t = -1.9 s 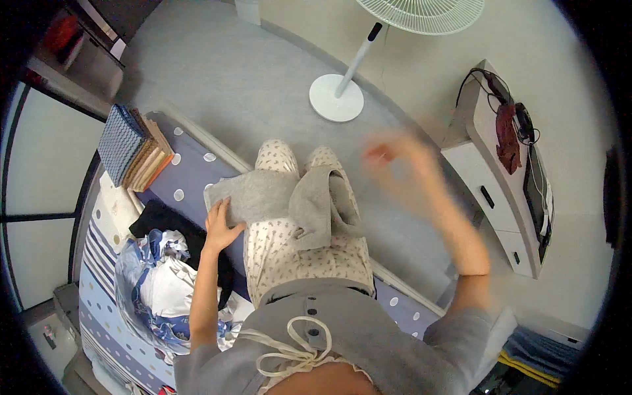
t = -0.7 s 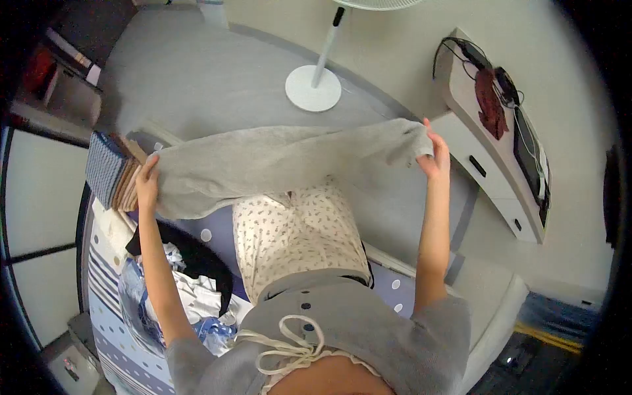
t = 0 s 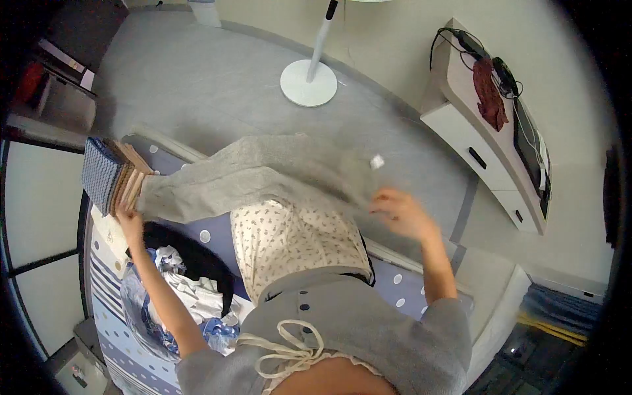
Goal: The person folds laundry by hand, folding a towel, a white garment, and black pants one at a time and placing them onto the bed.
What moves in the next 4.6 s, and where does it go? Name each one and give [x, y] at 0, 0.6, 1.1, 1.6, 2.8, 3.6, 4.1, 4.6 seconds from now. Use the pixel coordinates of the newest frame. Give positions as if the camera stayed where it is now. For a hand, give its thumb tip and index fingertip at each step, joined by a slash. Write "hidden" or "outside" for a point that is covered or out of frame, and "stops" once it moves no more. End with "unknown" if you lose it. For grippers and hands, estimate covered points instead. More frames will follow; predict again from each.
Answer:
gray towel: [267, 173] [254, 181] [260, 177] [258, 260] [285, 142] [268, 104] [279, 88] [276, 80]
left hand: [132, 213]/[124, 203] [162, 217]/[157, 199] [113, 200]/[110, 197] [104, 113]/[91, 95] [278, 75]/[286, 57] [168, 29]/[171, 21] [163, 49]/[168, 39] [192, 39]/[197, 39]
right hand: [386, 214]/[372, 207] [405, 221]/[396, 217] [464, 190]/[461, 180] [493, 194]/[494, 184] [303, 151]/[313, 129] [364, 124]/[376, 113] [401, 49]/[403, 45] [368, 41]/[366, 33]

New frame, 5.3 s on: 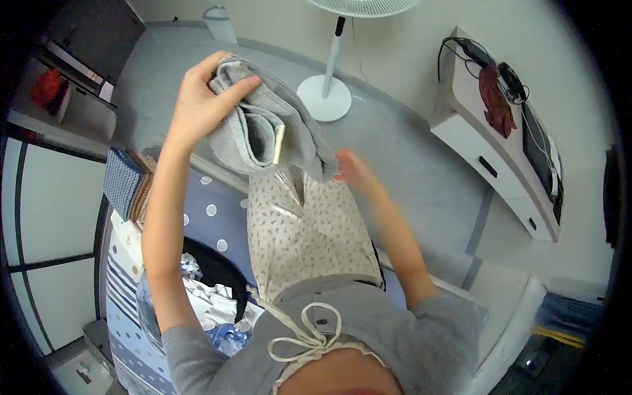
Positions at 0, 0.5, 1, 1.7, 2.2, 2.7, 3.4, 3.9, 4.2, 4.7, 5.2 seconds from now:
gray towel: [272, 120] [237, 126] [243, 150] [254, 155] [265, 104] [288, 206] [297, 204] [297, 202] [296, 201] [285, 160] [294, 202]
left hand: [256, 81]/[244, 77] [178, 77]/[172, 80] [197, 123]/[187, 117] [215, 93]/[193, 110] [204, 82]/[181, 96] [258, 272]/[246, 267] [245, 178]/[243, 179] [244, 180]/[245, 181] [244, 181]/[244, 182] [206, 188]/[200, 182] [234, 182]/[230, 175]
right hand: [340, 153]/[334, 157] [323, 149]/[322, 145] [351, 134]/[351, 121] [315, 99]/[318, 96] [343, 82]/[339, 75] [370, 237]/[368, 234] [347, 165]/[345, 166] [345, 162]/[344, 163] [343, 162]/[342, 162] [370, 146]/[369, 139] [340, 158]/[341, 149]

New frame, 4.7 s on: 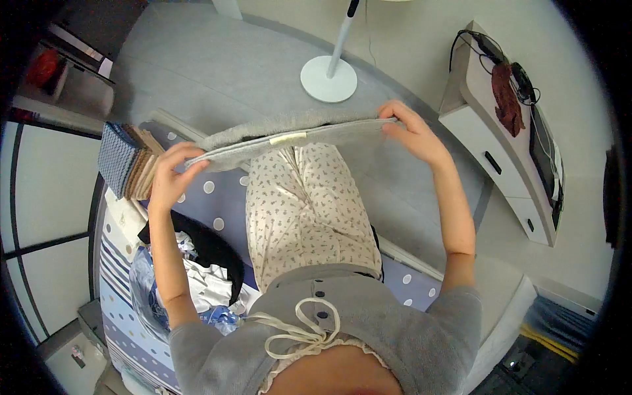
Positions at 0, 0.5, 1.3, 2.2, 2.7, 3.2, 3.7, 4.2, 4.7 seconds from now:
gray towel: [293, 136] [296, 181] [292, 181] [294, 182] [295, 181] [287, 182] [251, 181] [272, 167] [270, 166]
left hand: [205, 164]/[200, 156] [235, 158]/[230, 151] [243, 165]/[239, 175] [235, 178]/[231, 187] [239, 178]/[238, 187] [230, 174]/[232, 177] [201, 162]/[185, 152] [272, 137]/[254, 107] [299, 155]/[292, 128]
right hand: [384, 129]/[383, 121] [347, 139]/[348, 130] [340, 154]/[354, 146] [348, 156]/[355, 163] [344, 157]/[351, 165] [292, 163]/[292, 144] [237, 177]/[236, 159] [261, 221]/[255, 204] [259, 229]/[256, 213]

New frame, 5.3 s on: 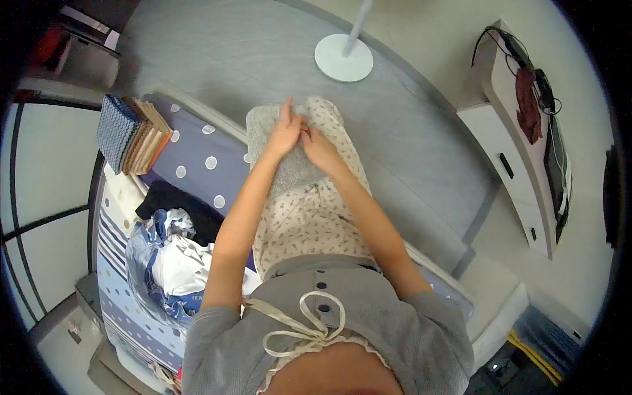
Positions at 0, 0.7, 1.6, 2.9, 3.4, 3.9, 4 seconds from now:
gray towel: [286, 156] [282, 152] [267, 158] [277, 157] [273, 160] [238, 159] [216, 163]
left hand: [302, 116]/[290, 99] [261, 135]/[260, 141] [242, 150]/[253, 149] [282, 163]/[261, 124] [262, 140]/[242, 126] [202, 139]/[212, 141] [183, 148]/[196, 150]
right hand: [302, 133]/[308, 131] [291, 139]/[311, 137] [297, 125]/[284, 129] [282, 126]/[296, 129] [279, 125]/[297, 125] [239, 124]/[254, 116] [217, 127]/[231, 122]

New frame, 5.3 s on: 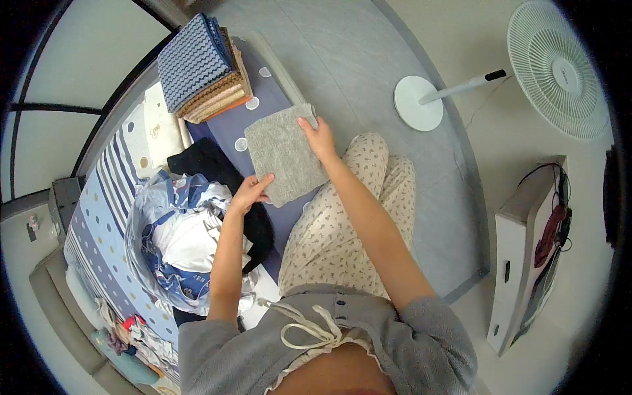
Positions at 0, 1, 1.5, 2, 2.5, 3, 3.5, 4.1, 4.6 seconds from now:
stack of blue zigzag and brown towels: [195, 64] [195, 64] [195, 64] [195, 64] [195, 64] [194, 60] [197, 56] [257, 142] [273, 156]
left hand: [274, 178]/[273, 183] [267, 187]/[255, 176] [285, 153]/[263, 125] [281, 154]/[256, 127] [200, 122]/[204, 117] [167, 78]/[181, 78] [173, 72]/[184, 70] [232, 166]/[233, 149] [251, 176]/[250, 162]
right hand: [300, 119]/[308, 118] [299, 143]/[310, 142] [301, 145]/[320, 141] [298, 144]/[318, 143] [278, 109]/[297, 90] [217, 52]/[233, 66] [220, 49]/[227, 62] [288, 156]/[302, 136] [303, 160]/[308, 147]

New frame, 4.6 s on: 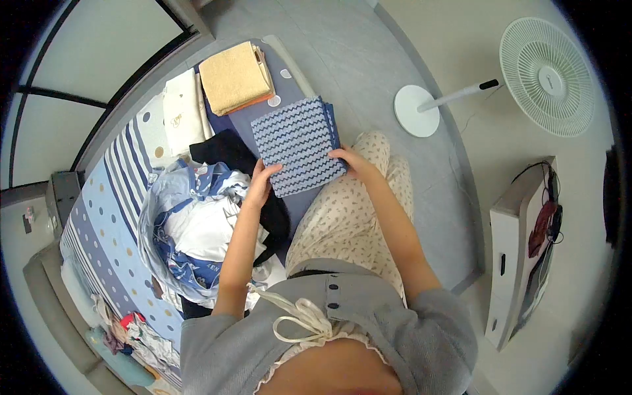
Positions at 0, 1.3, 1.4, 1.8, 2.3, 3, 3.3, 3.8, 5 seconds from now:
stack of blue zigzag and brown towels: [297, 147] [294, 147] [294, 147] [234, 58] [219, 49] [216, 51] [228, 57] [221, 53] [221, 53]
pile of blue and white clothes: [196, 230] [196, 230] [196, 230] [196, 230] [196, 230] [196, 230] [196, 230] [196, 230] [197, 294]
left hand: [278, 164]/[274, 153] [270, 148]/[269, 143] [267, 148]/[266, 141] [190, 63]/[205, 65] [182, 60]/[197, 60] [236, 46]/[223, 21] [260, 50]/[250, 23] [255, 44]/[242, 32] [125, 308]/[110, 308]
right hand: [327, 151]/[326, 142] [322, 140]/[322, 150] [322, 141]/[321, 147] [261, 44]/[266, 52] [239, 32]/[237, 47] [241, 34]/[258, 21] [258, 45]/[258, 36] [338, 152]/[338, 141] [353, 171]/[351, 165]

